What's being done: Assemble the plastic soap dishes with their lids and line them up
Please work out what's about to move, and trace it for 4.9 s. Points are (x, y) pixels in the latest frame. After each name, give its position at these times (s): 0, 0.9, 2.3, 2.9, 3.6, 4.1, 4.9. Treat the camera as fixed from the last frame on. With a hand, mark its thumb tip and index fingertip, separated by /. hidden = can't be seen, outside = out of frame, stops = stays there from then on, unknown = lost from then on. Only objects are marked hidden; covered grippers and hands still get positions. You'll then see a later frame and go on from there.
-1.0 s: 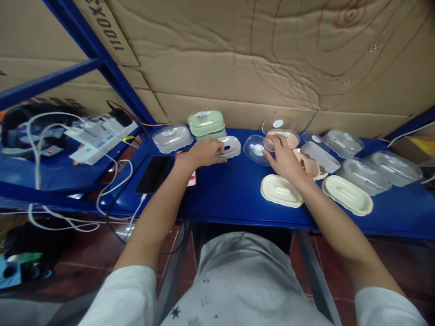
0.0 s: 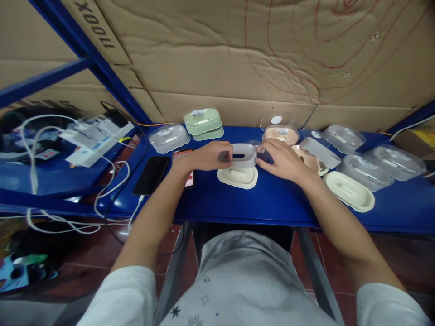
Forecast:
grey slotted soap dish insert: (240, 155) (236, 163) (235, 160) (235, 152) (234, 145) (239, 137) (239, 137)
clear plastic lid: (259, 151) (259, 151) (234, 157) (235, 149) (234, 141) (239, 134) (239, 134)
peach slotted soap dish insert: (308, 161) (308, 161) (308, 161) (308, 161) (308, 161) (265, 166) (252, 151)
cream soap dish base: (322, 168) (322, 168) (322, 168) (322, 168) (322, 168) (322, 168) (283, 163)
clear plastic lid: (277, 121) (277, 121) (277, 121) (271, 124) (258, 130) (258, 130) hidden
left hand: (233, 164)/(230, 162) (229, 174)/(231, 170) (232, 171)/(239, 142) (231, 164)/(232, 137) (233, 153)/(233, 144) (242, 168)/(252, 156) (248, 162)/(243, 153)
right hand: (258, 160)/(256, 154) (245, 176)/(236, 163) (249, 168)/(237, 154) (272, 129)/(264, 118) (280, 143)/(282, 136) (268, 179)/(262, 170) (288, 159)/(280, 153)

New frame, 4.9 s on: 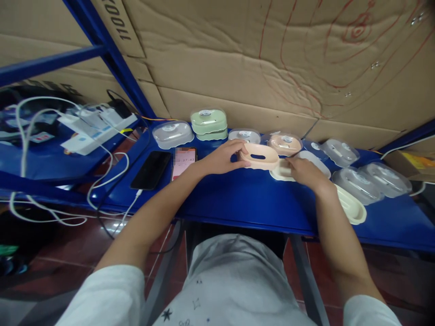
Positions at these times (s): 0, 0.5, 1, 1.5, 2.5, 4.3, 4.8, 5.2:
peach slotted soap dish insert: (259, 156) (258, 169) (251, 168) (250, 163) (251, 164) (241, 151) (230, 146) (230, 146)
cream soap dish base: (283, 170) (256, 182) hidden hidden hidden hidden hidden hidden
clear plastic lid: hidden hidden hidden (276, 145) (263, 162) (241, 147) (230, 143) (230, 143)
grey slotted soap dish insert: (315, 164) (315, 164) (315, 164) (315, 164) (315, 164) (272, 169) (259, 158) (262, 167)
cream soap dish base: (351, 206) (351, 206) (351, 206) (351, 206) (351, 206) (351, 206) (315, 191) (261, 182)
left hand: (252, 166)/(247, 156) (247, 181)/(247, 169) (243, 180)/(243, 169) (242, 176)/(241, 164) (243, 175)/(248, 150) (238, 165)/(249, 156) (251, 167)/(249, 165) (255, 179)/(257, 173)
right hand: (288, 166)/(281, 161) (267, 184)/(261, 159) (258, 176)/(252, 162) (273, 154)/(274, 142) (262, 174)/(259, 150) (276, 172)/(269, 166) (304, 199)/(302, 182) (272, 184)/(269, 161)

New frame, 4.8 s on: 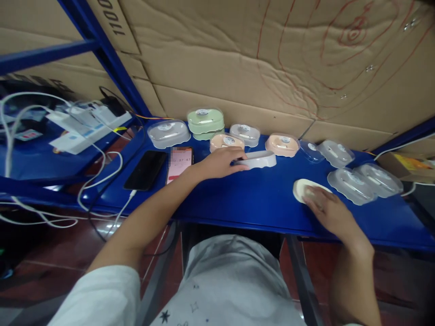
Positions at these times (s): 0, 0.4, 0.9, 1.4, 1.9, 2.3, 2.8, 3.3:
grey slotted soap dish insert: (256, 160) (259, 169) (257, 171) (257, 170) (256, 171) (258, 177) stops
cream soap dish base: (311, 192) (258, 183) hidden hidden hidden hidden hidden hidden
clear plastic lid: (311, 150) (311, 150) (311, 150) (311, 150) (310, 163) (260, 173) (258, 173) (256, 173)
left hand: (248, 168)/(246, 166) (252, 180)/(254, 174) (247, 181)/(252, 174) (248, 186)/(247, 176) (245, 182)/(246, 177) (248, 189)/(259, 157) stops
right hand: (300, 200)/(298, 183) (269, 185)/(266, 162) (267, 184)/(258, 169) (296, 159)/(291, 154) (299, 167)/(307, 159) (268, 185)/(262, 169) (261, 191)/(256, 173) (263, 188)/(260, 172)

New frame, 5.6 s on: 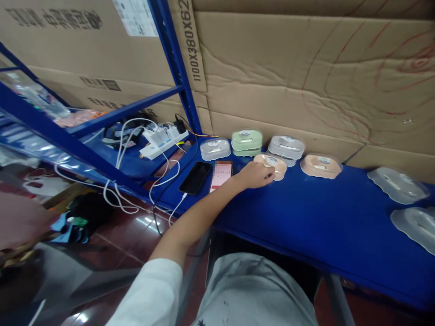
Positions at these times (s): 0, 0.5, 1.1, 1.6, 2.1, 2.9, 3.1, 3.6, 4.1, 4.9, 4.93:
grey slotted soap dish insert: (417, 231) (417, 231) (429, 230) (317, 203) (298, 199) (339, 187) (346, 185) (341, 193) stops
clear plastic lid: (419, 226) (419, 226) (430, 225) (314, 198) (304, 177) stops
cream soap dish base: hidden hidden hidden hidden hidden (289, 203) (277, 193) (278, 193) (277, 191) (283, 189) (284, 189)
grey slotted soap dish insert: (398, 187) (398, 187) (398, 187) (398, 187) (398, 187) (398, 187) (398, 187) (378, 186) (361, 190) (356, 184) (356, 183)
clear plastic lid: (399, 183) (399, 183) (399, 183) (399, 183) (399, 183) (399, 183) (399, 183) (381, 173) (391, 162) stops
left hand: (273, 175)/(269, 178) (271, 171)/(266, 173) (271, 171)/(268, 172) (278, 182)/(277, 183) (281, 187)/(285, 185) (286, 215)/(287, 208) (274, 206)/(276, 197) (271, 205)/(279, 199) (271, 201)/(277, 197) (279, 198)/(285, 196) (280, 198)/(286, 196)

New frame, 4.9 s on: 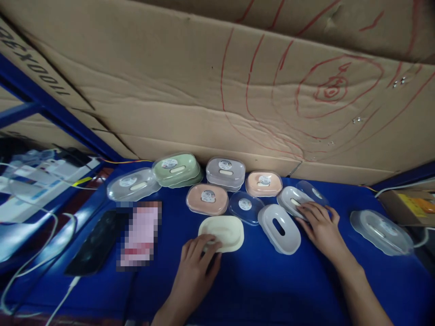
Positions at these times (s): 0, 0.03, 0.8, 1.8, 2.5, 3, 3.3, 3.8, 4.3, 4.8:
grey slotted soap dish insert: (279, 228) (279, 228) (268, 242) (224, 253) (225, 255) (236, 253) (248, 235) (245, 216) stops
clear plastic lid: (245, 207) (245, 207) (245, 207) (245, 207) (225, 250) (236, 248) (248, 232) (245, 212) stops
cream soap dish base: (222, 234) (222, 234) (226, 265) hidden hidden hidden hidden hidden hidden hidden
grey slotted soap dish insert: (296, 203) (296, 203) (298, 196) (298, 196) (298, 196) (298, 196) (298, 196) (298, 196) (285, 244) (234, 271)
cream soap dish base: hidden hidden (289, 212) (289, 212) (289, 212) (289, 212) (289, 212) (282, 249) (242, 275) hidden
left hand: (215, 250)/(223, 244) (215, 250)/(223, 245) (214, 286)/(216, 289) (215, 276)/(224, 257) (217, 276)/(209, 236) (225, 275)/(226, 240) (241, 254)/(241, 224) (263, 274)/(274, 257) (227, 298)/(237, 288) (223, 295)/(235, 273)
right hand: (298, 217)/(296, 207) (299, 217)/(296, 207) (270, 265)/(265, 244) (242, 258)/(231, 241) (239, 273)/(223, 260) (249, 271)/(238, 253) (262, 250)/(254, 229) (297, 262)/(287, 244) (296, 271)/(286, 252) (268, 279)/(252, 268)

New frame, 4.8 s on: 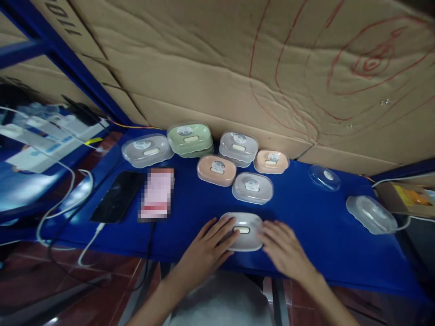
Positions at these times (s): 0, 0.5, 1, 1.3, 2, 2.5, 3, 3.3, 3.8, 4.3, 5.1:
clear plastic lid: (253, 186) (253, 186) (253, 186) (253, 186) (253, 186) (253, 186) (253, 186) (253, 186) (253, 186) (253, 186) (289, 185)
grey slotted soap dish insert: (241, 231) (237, 227) (244, 234) (244, 236) (250, 237) (288, 222) (310, 193) stops
clear plastic lid: (325, 177) (304, 208) (246, 228) (246, 232) (251, 234) (289, 219) (311, 189) stops
grey slotted soap dish insert: (372, 216) (372, 216) (372, 216) (372, 216) (372, 216) (372, 216) (366, 210) (324, 236) (249, 229) (255, 232) (228, 200)
clear plastic lid: (373, 212) (373, 212) (373, 212) (373, 212) (373, 212) (373, 212) (367, 207) (326, 232) (250, 220) (278, 210) (286, 218)
left hand: (231, 248)/(242, 233) (224, 245)/(230, 217) (235, 251)/(233, 212) (233, 251)/(235, 216) (236, 252)/(239, 218) (243, 227)/(245, 202) (254, 233)/(262, 210) (247, 251)/(257, 227) (235, 245)/(244, 222) (253, 250)/(261, 240) (214, 206)/(228, 195)
right hand: (269, 239)/(257, 230) (298, 217)/(301, 203) (240, 249)/(232, 235) (240, 248)/(232, 237) (247, 253)/(242, 239) (284, 237)/(283, 221) (356, 210)/(379, 202) (318, 245)/(331, 227) (255, 232)/(253, 212) (279, 227)/(278, 213) (282, 188)/(277, 177)

